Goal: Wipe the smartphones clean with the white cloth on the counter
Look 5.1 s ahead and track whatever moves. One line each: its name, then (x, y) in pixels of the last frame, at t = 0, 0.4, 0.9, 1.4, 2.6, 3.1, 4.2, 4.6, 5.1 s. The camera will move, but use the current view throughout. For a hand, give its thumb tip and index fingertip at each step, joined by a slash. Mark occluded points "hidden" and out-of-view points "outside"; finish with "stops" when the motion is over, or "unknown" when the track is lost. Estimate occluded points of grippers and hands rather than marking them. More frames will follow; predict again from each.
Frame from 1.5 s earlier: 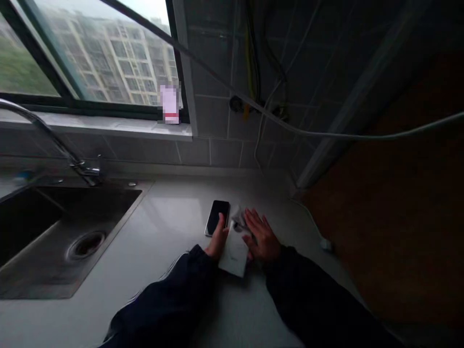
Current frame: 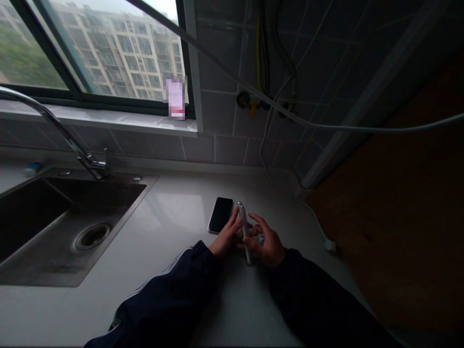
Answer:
white-backed smartphone: (245, 233) (252, 229) (253, 223) (248, 222) (251, 220) stops
black-screen smartphone with light rim: (220, 216) (220, 216) (220, 216) (220, 216) (220, 216) (220, 216) (226, 209) (225, 209) (224, 206)
white cloth: (257, 235) (262, 242) (267, 249) (262, 250) (262, 259) (262, 259) (264, 245) stops
right hand: (244, 236)/(249, 214) (257, 226)/(261, 206) (255, 221)/(255, 208) (251, 227)/(249, 216) (249, 245)/(250, 222) (249, 244)/(250, 220) (260, 217)/(258, 224) (257, 220)/(254, 225) (256, 220)/(254, 224)

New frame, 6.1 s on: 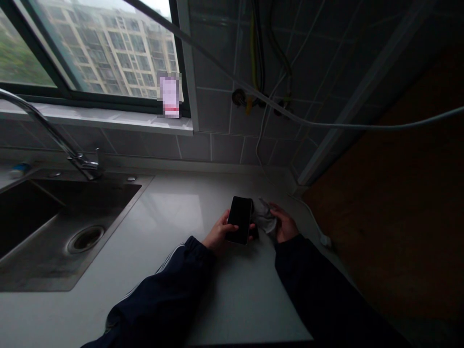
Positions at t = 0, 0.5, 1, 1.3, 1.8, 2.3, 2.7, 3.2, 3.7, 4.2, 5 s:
black-screen smartphone with light rim: (239, 219) (238, 225) (238, 233) (238, 230) (239, 232) (237, 239) (233, 241) (239, 228) (239, 238) (239, 228) (238, 231)
white cloth: (264, 217) (242, 211) (245, 215) (245, 212) (245, 212) (242, 217) (245, 217) (240, 222) (244, 217) (236, 228) (236, 227)
left hand: (240, 226)/(239, 207) (227, 207)/(243, 207) (232, 210)/(248, 210) (230, 209)/(244, 207) (230, 209)/(245, 207) (224, 206)/(243, 206) (226, 208)/(246, 209) (222, 207)/(244, 211) (227, 208)/(251, 212) (218, 206)/(238, 206) (217, 207)/(240, 207)
right hand: (269, 208)/(266, 202) (260, 222)/(253, 207) (248, 230)/(249, 207) (251, 221)/(252, 218) (248, 221)/(250, 225) (246, 236)/(241, 227) (235, 244)/(232, 220) (231, 251)/(230, 220) (239, 233)/(241, 207) (229, 256)/(227, 225) (231, 252)/(230, 222)

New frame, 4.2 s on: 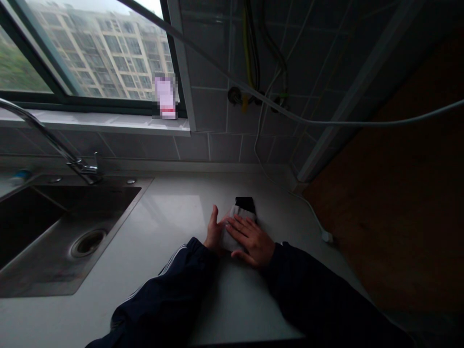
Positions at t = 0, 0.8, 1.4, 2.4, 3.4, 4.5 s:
left hand: (218, 206)/(238, 205) (217, 207)/(240, 206) (217, 207)/(240, 206) (212, 205)/(237, 205) (218, 207)/(243, 208) (224, 209)/(245, 214)
right hand: (230, 256)/(227, 225) (232, 252)/(230, 222) (236, 243)/(231, 223) (232, 256)/(226, 236) (232, 256)/(227, 227) (230, 260)/(226, 227)

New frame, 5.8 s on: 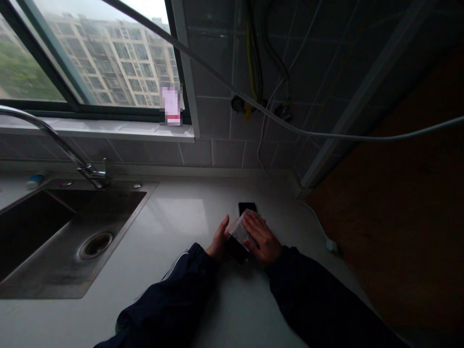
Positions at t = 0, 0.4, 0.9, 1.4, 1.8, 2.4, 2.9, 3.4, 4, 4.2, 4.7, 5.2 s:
black-screen smartphone with light rim: (239, 246) (238, 246) (241, 239) (243, 239) (240, 239) (242, 236) (241, 237) (238, 244) (238, 243) (240, 239) stops
white cloth: (243, 228) (241, 235) (238, 242) (238, 243) (239, 229) (238, 238) (236, 240) (243, 226) (244, 225) (237, 235) (236, 242) (236, 242)
right hand: (244, 242)/(241, 219) (239, 252)/(234, 226) (232, 266)/(226, 238) (235, 259)/(227, 237) (235, 250)/(229, 225) (239, 256)/(230, 231) (235, 260)/(228, 233) (246, 235)/(242, 216) (245, 236)/(242, 216) (237, 254)/(232, 228) (235, 258)/(230, 233) (235, 260)/(229, 234)

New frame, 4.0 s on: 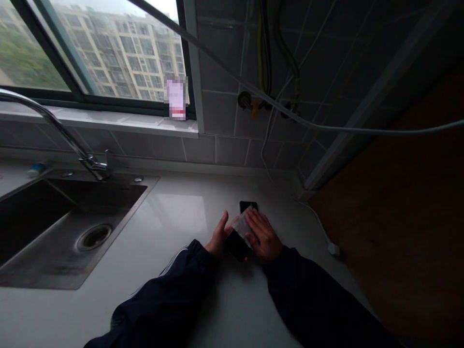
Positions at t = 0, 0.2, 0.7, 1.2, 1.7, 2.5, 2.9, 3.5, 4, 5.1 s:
white cloth: (245, 224) (238, 235) (237, 241) (236, 241) (236, 238) (241, 236) (239, 234) (242, 227) stops
right hand: (246, 235)/(244, 215) (237, 254)/(233, 228) (235, 258)/(230, 232) (235, 259)/(229, 233) (236, 260)/(231, 231) (239, 255)/(235, 227) (237, 257)/(235, 227) (240, 246)/(240, 220) (243, 244)/(241, 218) (240, 243)/(244, 216)

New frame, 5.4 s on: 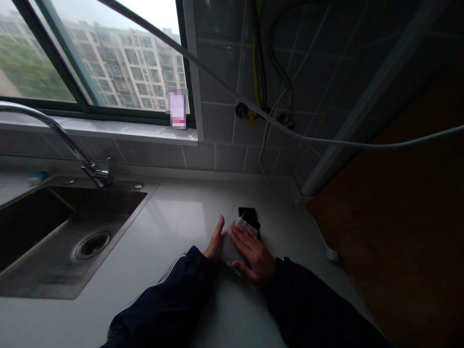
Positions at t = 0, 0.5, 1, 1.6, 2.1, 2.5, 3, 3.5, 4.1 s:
black-screen smartphone with light rim: (239, 242) (235, 249) (240, 241) (235, 247) (240, 241) (241, 242) (235, 251) (236, 249) (241, 235)
white cloth: (236, 244) (241, 232) (236, 247) (244, 232) (236, 246) (238, 244) (241, 232) (244, 232) (241, 242)
left hand: (224, 217)/(246, 221) (226, 216)/(245, 219) (226, 217)/(245, 220) (226, 216)/(245, 218) (226, 217)/(246, 220) (227, 217)/(246, 219) (227, 217)/(246, 219) (228, 217)/(247, 219) (230, 225)/(242, 219)
right hand: (234, 263)/(232, 233) (236, 256)/(236, 227) (233, 263)/(231, 235) (239, 249)/(241, 224) (236, 259)/(232, 233) (239, 255)/(234, 233) (240, 249)/(239, 225) (241, 247)/(240, 224) (236, 266)/(227, 251)

